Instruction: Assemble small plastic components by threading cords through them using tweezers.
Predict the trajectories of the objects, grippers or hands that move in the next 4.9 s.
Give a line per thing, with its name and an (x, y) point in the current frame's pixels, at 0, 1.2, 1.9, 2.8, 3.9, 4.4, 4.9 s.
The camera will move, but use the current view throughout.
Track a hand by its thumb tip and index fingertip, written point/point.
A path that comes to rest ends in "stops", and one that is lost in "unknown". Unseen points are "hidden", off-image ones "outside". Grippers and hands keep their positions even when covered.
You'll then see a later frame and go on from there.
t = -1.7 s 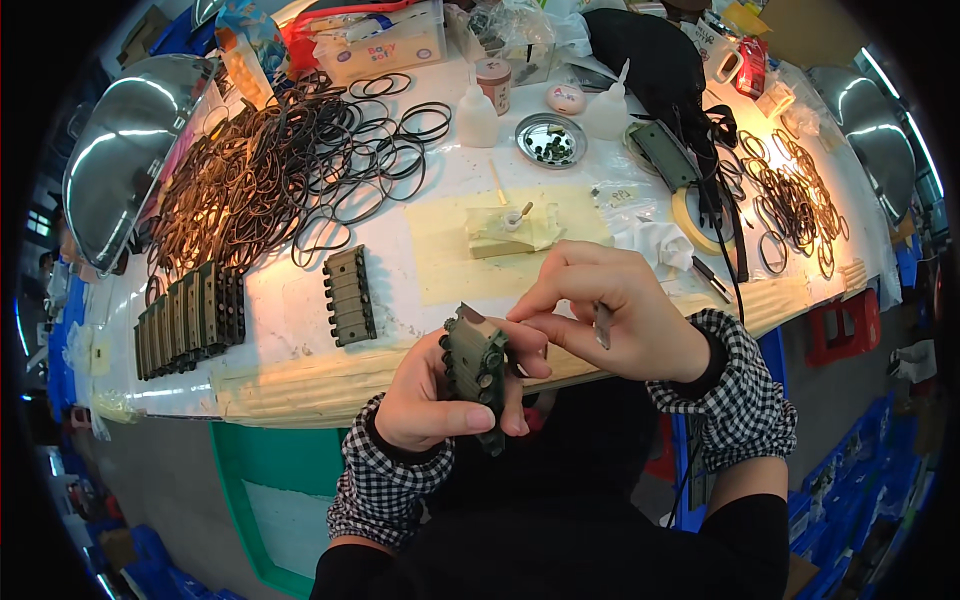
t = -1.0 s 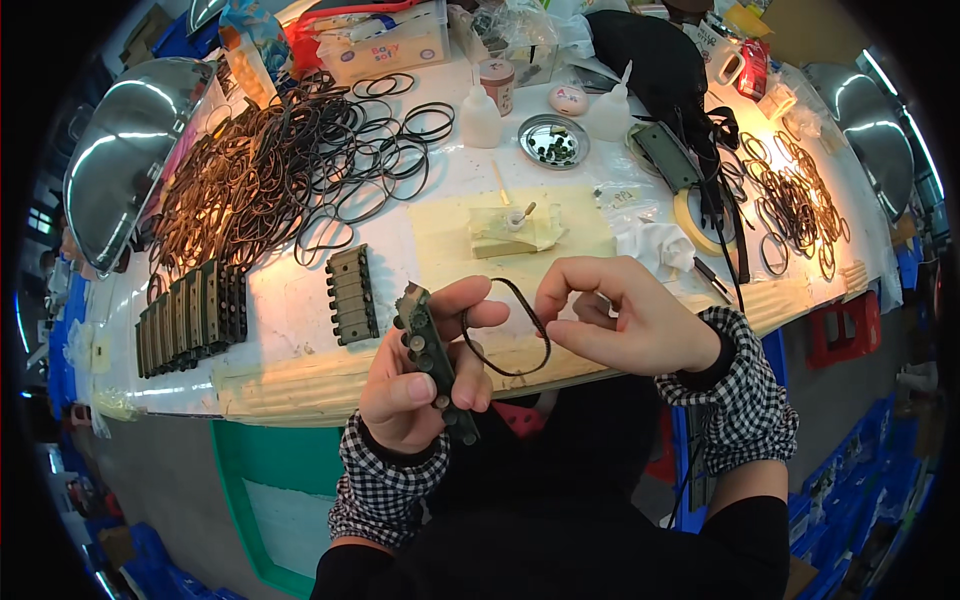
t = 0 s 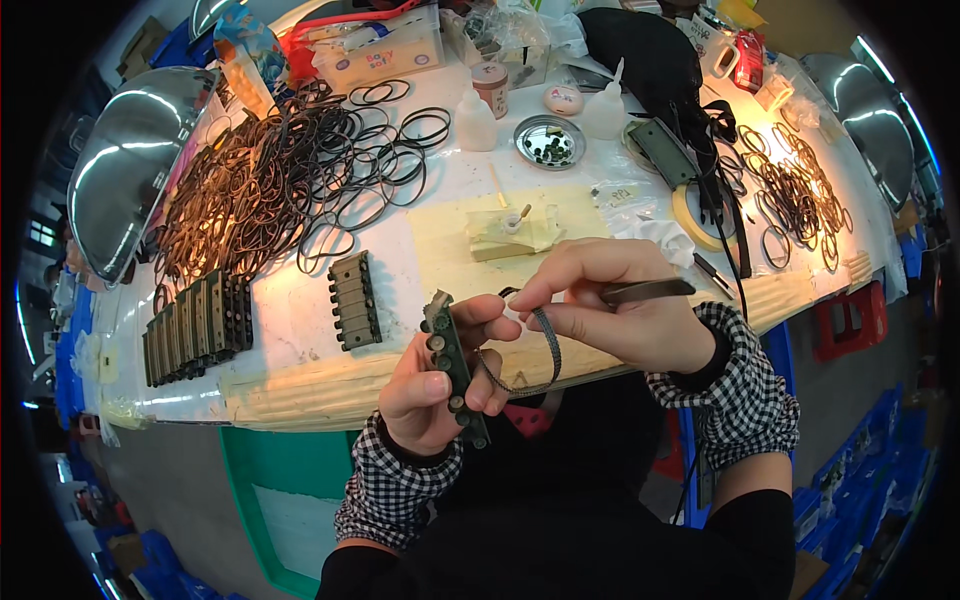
dark green toy tank chassis: (454, 369) (471, 346) (476, 348) (473, 347) (483, 342) (479, 339) (489, 348)
black rubber track loop: (521, 342) (518, 350) (489, 335) (467, 330) (475, 332) stops
metal tweezers: (642, 291) (608, 309) (549, 316) (531, 330) (565, 343) (576, 348) (580, 356)
left hand: (427, 385)/(493, 295) (449, 330)/(476, 297) (447, 323)/(475, 296) (436, 321)/(471, 296) (448, 322)/(478, 293) (449, 328)/(468, 295) (448, 316)/(482, 286)
right hand: (545, 322)/(523, 298) (511, 320)/(506, 299) (503, 322)/(512, 303) (489, 315)/(502, 306) (509, 316)/(514, 308) (504, 321)/(486, 296) (520, 323)/(499, 300)

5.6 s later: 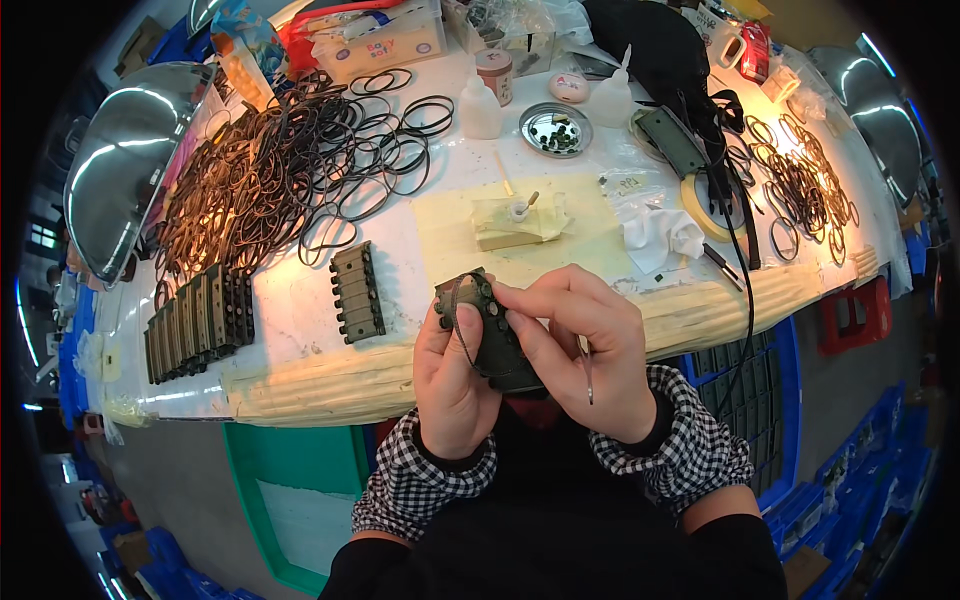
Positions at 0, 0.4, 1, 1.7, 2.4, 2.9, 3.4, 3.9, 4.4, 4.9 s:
dark green toy tank chassis: (489, 331) (486, 337) (492, 346) (476, 342) (469, 328) (477, 331) (462, 324) (456, 335) stops
black rubber track loop: (478, 324) (472, 329) (473, 335) (465, 340) (504, 326) (507, 320) (498, 319) (489, 338) (485, 343) (481, 345)
metal tweezers: (586, 364) (588, 379) (581, 390) (580, 401) (581, 376) (592, 364) (573, 377) (539, 424) (525, 435) (515, 441)
left hand: (451, 309)/(481, 279) (448, 316)/(480, 289) (451, 321)/(487, 297) (456, 326)/(482, 298) (499, 328)/(488, 300) (504, 326)/(494, 302) (484, 327)/(486, 295) (470, 335)/(486, 314) (463, 335)/(483, 316) (462, 342)/(481, 319)
right hand: (522, 321)/(502, 294) (524, 331)/(508, 304) (524, 345)/(509, 320) (520, 346)/(510, 323) (510, 354)/(528, 361) (517, 342)/(525, 347) (505, 339)/(523, 342) (492, 360)/(516, 359) (490, 364)/(509, 365) (485, 366)/(506, 369)

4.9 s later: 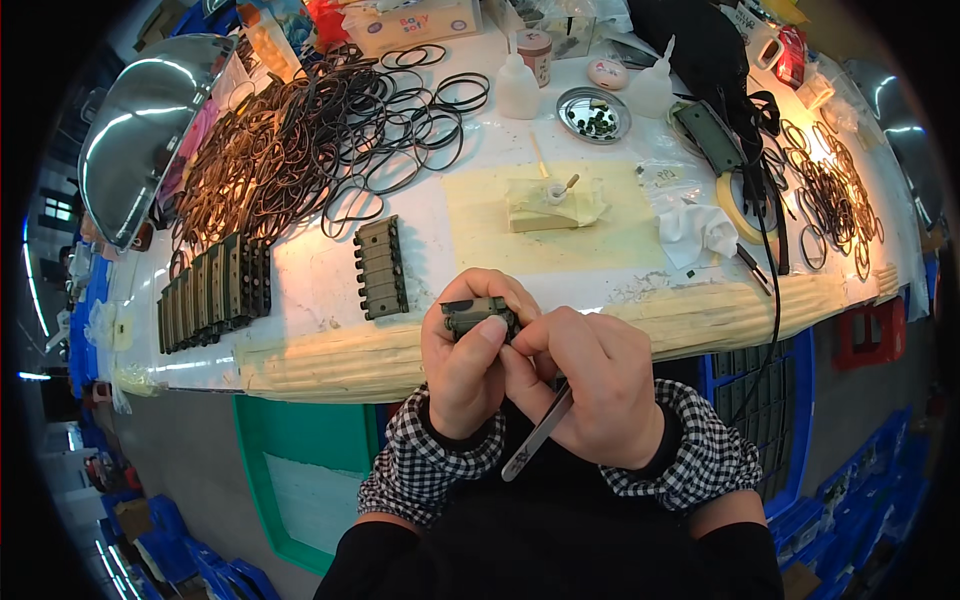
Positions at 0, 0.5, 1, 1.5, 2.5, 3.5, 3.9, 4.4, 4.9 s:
black rubber track loop: (510, 328) (500, 330) (490, 333) (481, 319) (490, 317) (490, 314) (485, 314) (487, 312) (491, 308)
metal tweezers: (538, 430) (533, 438) (566, 463) (599, 423) (601, 437) (611, 391) (546, 444) (569, 419) (582, 407)
left hand: (491, 325)/(512, 301) (471, 319)/(499, 304) (425, 289)/(464, 287) (418, 280)/(451, 277) (426, 270)/(456, 266) (427, 267)/(460, 261) (426, 267)/(461, 258) (419, 273)/(454, 272) (424, 282)/(463, 277)
right hand: (513, 351)/(535, 356) (491, 376)/(523, 360) (527, 402)/(539, 386) (549, 377)/(540, 362) (544, 383)/(548, 375) (534, 378)/(539, 343) (529, 370)/(540, 347) (520, 376)/(545, 351) (533, 365)/(551, 335)

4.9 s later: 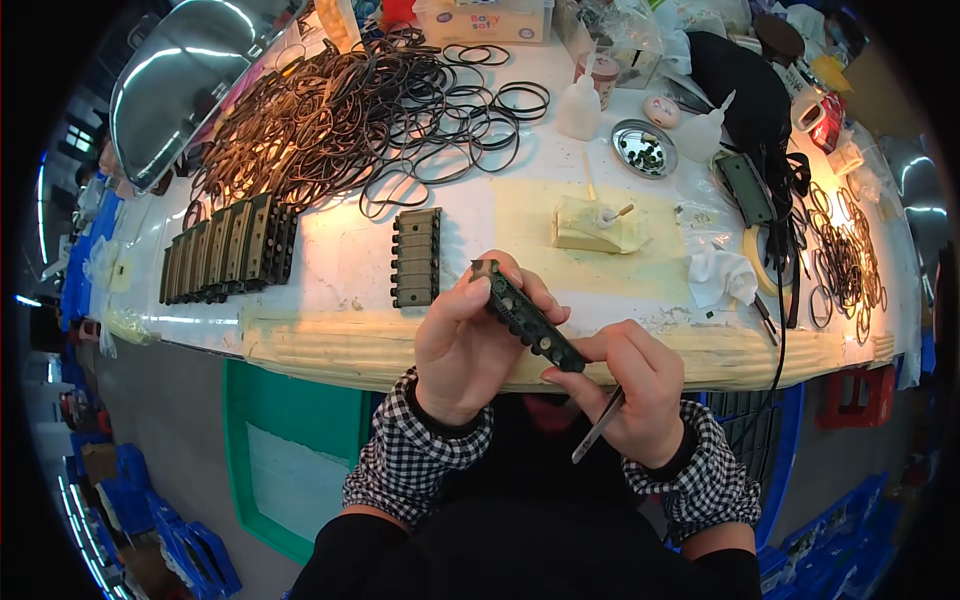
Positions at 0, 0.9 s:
dark green toy tank chassis: (528, 319) (511, 307)
metal tweezers: (598, 424) (616, 365)
left hand: (470, 280)/(508, 282) (524, 298)/(523, 273)
right hand: (557, 378)/(580, 352) (550, 338)/(562, 322)

